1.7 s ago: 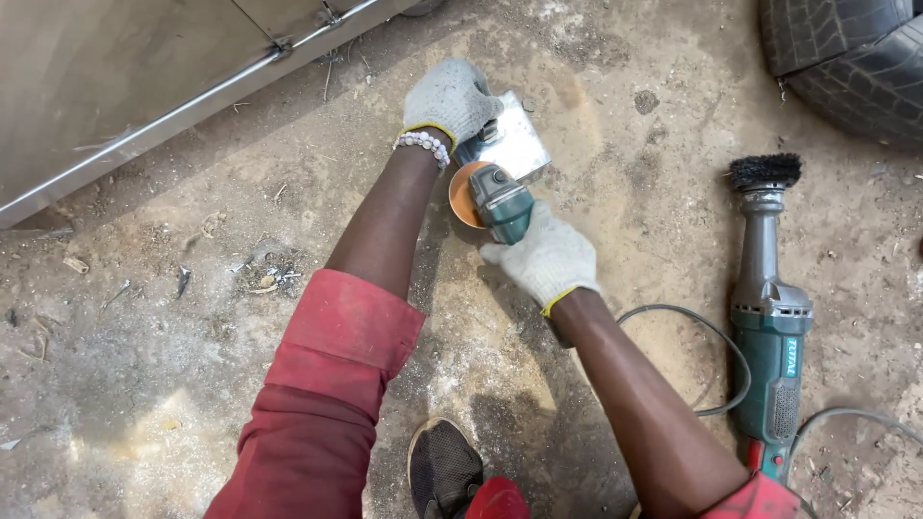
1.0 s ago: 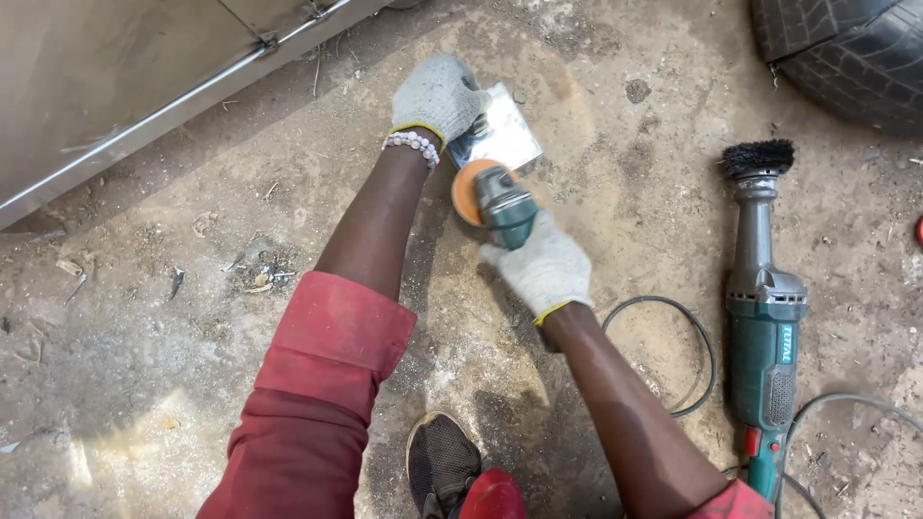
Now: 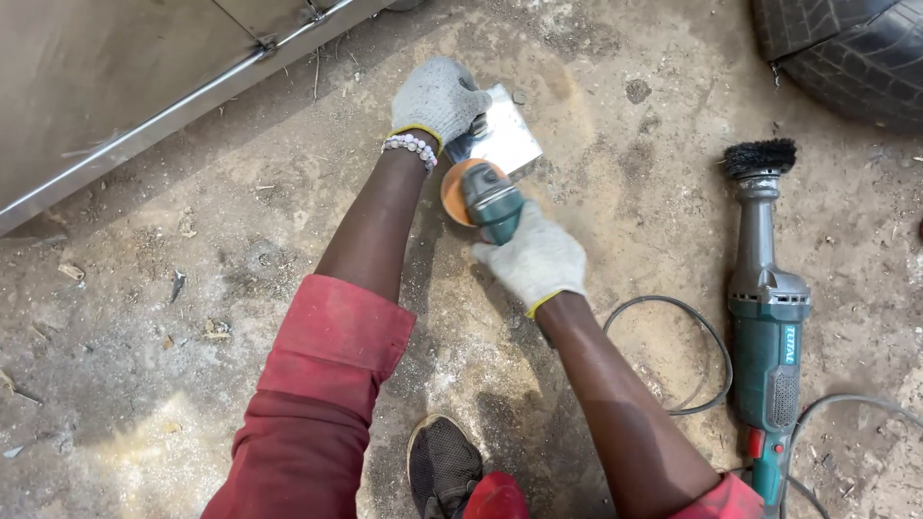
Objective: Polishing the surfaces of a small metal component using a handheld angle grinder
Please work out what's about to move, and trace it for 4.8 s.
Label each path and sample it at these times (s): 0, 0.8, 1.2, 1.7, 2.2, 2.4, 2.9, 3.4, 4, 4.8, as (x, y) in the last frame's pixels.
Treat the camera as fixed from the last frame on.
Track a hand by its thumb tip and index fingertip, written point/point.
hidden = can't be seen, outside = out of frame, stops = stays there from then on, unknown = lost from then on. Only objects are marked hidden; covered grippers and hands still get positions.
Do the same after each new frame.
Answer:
teal angle grinder with orange disc: (499, 219) (483, 199) (560, 214) (525, 201) (514, 197) (516, 202) (545, 191) (532, 143) (517, 160) (518, 170)
left hand: (481, 100)/(471, 114) (484, 102)/(467, 110) (470, 114)/(460, 125) (470, 101)/(459, 121) (469, 109)/(455, 131) (472, 109)/(457, 131) (472, 111)/(462, 131) (473, 110)/(463, 129) (472, 113)/(460, 132) (468, 108)/(460, 139)
right hand: (463, 253)/(511, 210) (449, 235)/(498, 197) (498, 234)/(548, 222) (521, 180)/(492, 199) (534, 179)/(510, 197) (536, 178)/(515, 195) (540, 158)/(530, 177) (513, 195)/(553, 156) (526, 192)/(546, 156) (516, 205)/(545, 174)

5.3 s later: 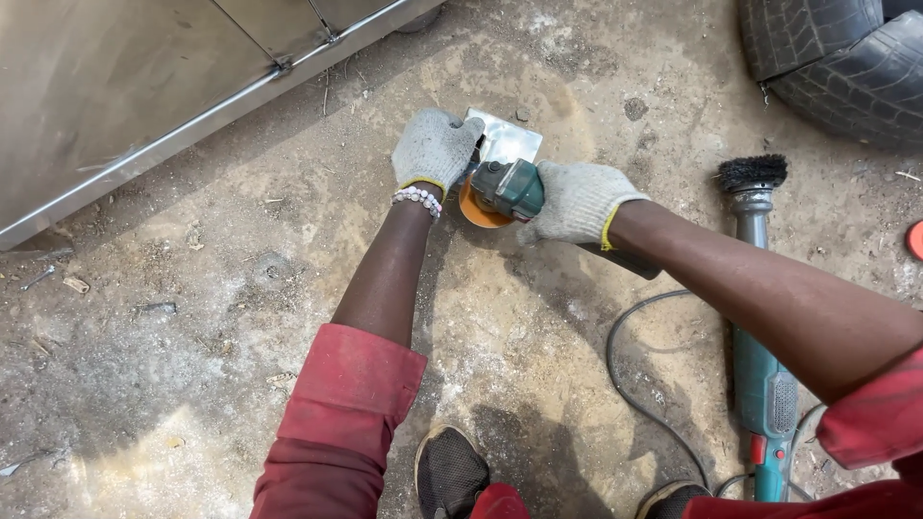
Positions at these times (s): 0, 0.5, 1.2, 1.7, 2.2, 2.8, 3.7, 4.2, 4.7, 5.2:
teal angle grinder with orange disc: (524, 192) (533, 205) (559, 141) (507, 193) (542, 201) (590, 185) (556, 191) (588, 136) (584, 161) (584, 162)
right hand: (515, 237)/(542, 191) (519, 256)/(550, 204) (539, 190)/(575, 145) (535, 224)/(530, 199) (536, 242)/(565, 204) (577, 232)/(607, 186) (551, 223)/(577, 195) (560, 181)/(603, 145) (557, 211)/(579, 164) (550, 207)/(568, 149)

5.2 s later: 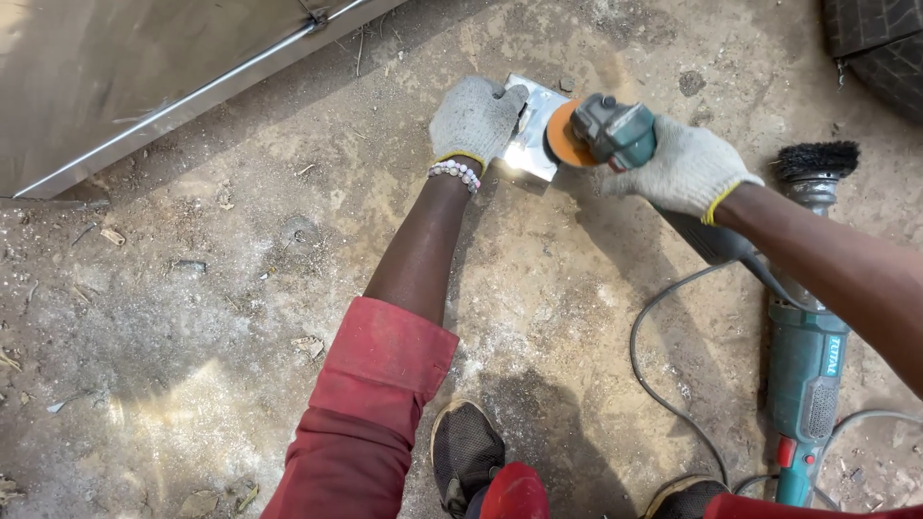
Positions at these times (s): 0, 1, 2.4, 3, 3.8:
teal angle grinder with orange disc: (632, 138) (569, 213) (608, 195) (633, 138) (639, 149)
shiny square metal component with short tube: (529, 127) (535, 128) (541, 166) stops
left hand: (524, 88)/(502, 123) (520, 91)/(499, 123) (556, 113)/(553, 128) (543, 131)/(537, 137) (555, 131)/(538, 135)
right hand: (590, 186)/(613, 123) (556, 257)/(583, 206) (593, 241)/(625, 207) (622, 193)/(659, 142) (620, 202)/(660, 158)

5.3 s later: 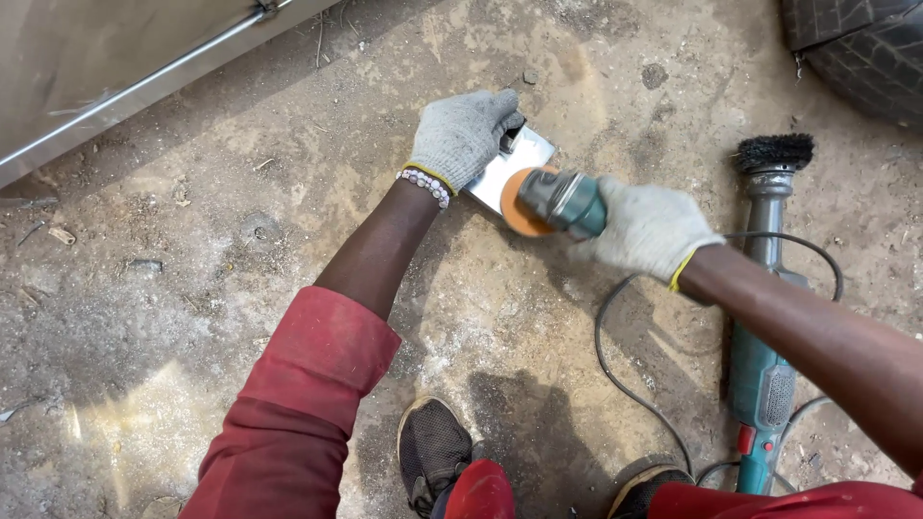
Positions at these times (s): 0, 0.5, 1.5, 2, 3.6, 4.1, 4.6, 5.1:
teal angle grinder with orange disc: (583, 208) (571, 236) (616, 179) (580, 137) (675, 249) (673, 241) (609, 249) (547, 209)
left hand: (516, 120)/(501, 124) (509, 119)/(501, 122) (509, 142)/(496, 153) (506, 151)/(498, 146) (699, 326)/(649, 324) (607, 242)/(572, 260) (536, 128)/(514, 143) (540, 137)/(505, 108)
right hand: (565, 250)/(599, 220) (548, 272)/(585, 230) (582, 218)/(629, 173) (576, 174)/(606, 136) (738, 193)/(701, 168) (644, 251)/(636, 231) (562, 285)/(604, 238) (518, 254)/(572, 219)

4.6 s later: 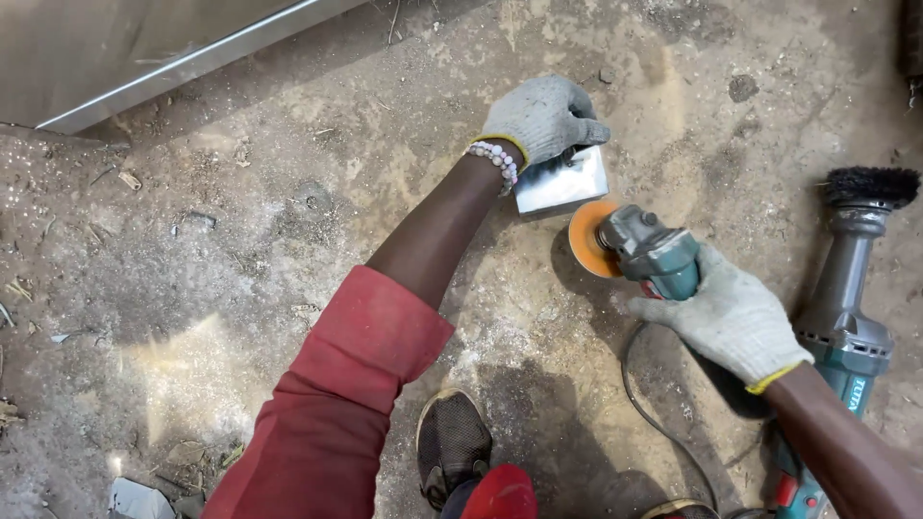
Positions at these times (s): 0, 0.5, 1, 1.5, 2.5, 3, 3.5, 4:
teal angle grinder with orange disc: (669, 267) (608, 216) (647, 219) (614, 232) (738, 216) (698, 184) (658, 148) (642, 137)
shiny square metal component with short tube: (560, 172) (556, 169) (554, 170) (556, 168) (570, 152) stops
left hand: (609, 131)/(582, 144) (609, 141)/(575, 107) (611, 139)/(573, 104) (612, 136)/(566, 106) (571, 154)/(564, 156) (609, 140)/(588, 131) (607, 133)/(574, 144) (604, 133)/(571, 155)
right hand: (614, 298)/(663, 255) (571, 259)/(632, 230) (599, 260)/(669, 227) (581, 274)/(643, 234) (685, 242)/(709, 207) (646, 217)/(717, 194) (643, 183)/(694, 150) (652, 162)/(675, 144)

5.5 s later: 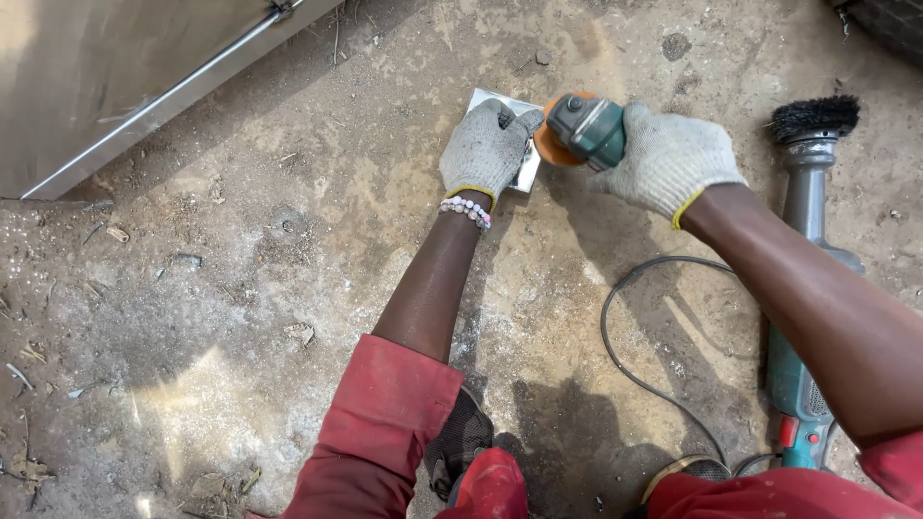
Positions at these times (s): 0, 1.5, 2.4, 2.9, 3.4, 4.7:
teal angle grinder with orange disc: (603, 136) (610, 128) (600, 198) (659, 203) (641, 162) (550, 68)
left hand: (541, 112)/(522, 129) (542, 116)/(522, 126) (550, 110)/(526, 125) (554, 141)/(498, 113) (533, 151)/(518, 142) (530, 155)/(518, 126)
right hand: (577, 188)/(631, 139) (587, 182)/(636, 133) (562, 243)/(605, 207) (611, 241)/(670, 194) (608, 206)/(662, 167) (529, 126)/(572, 72)

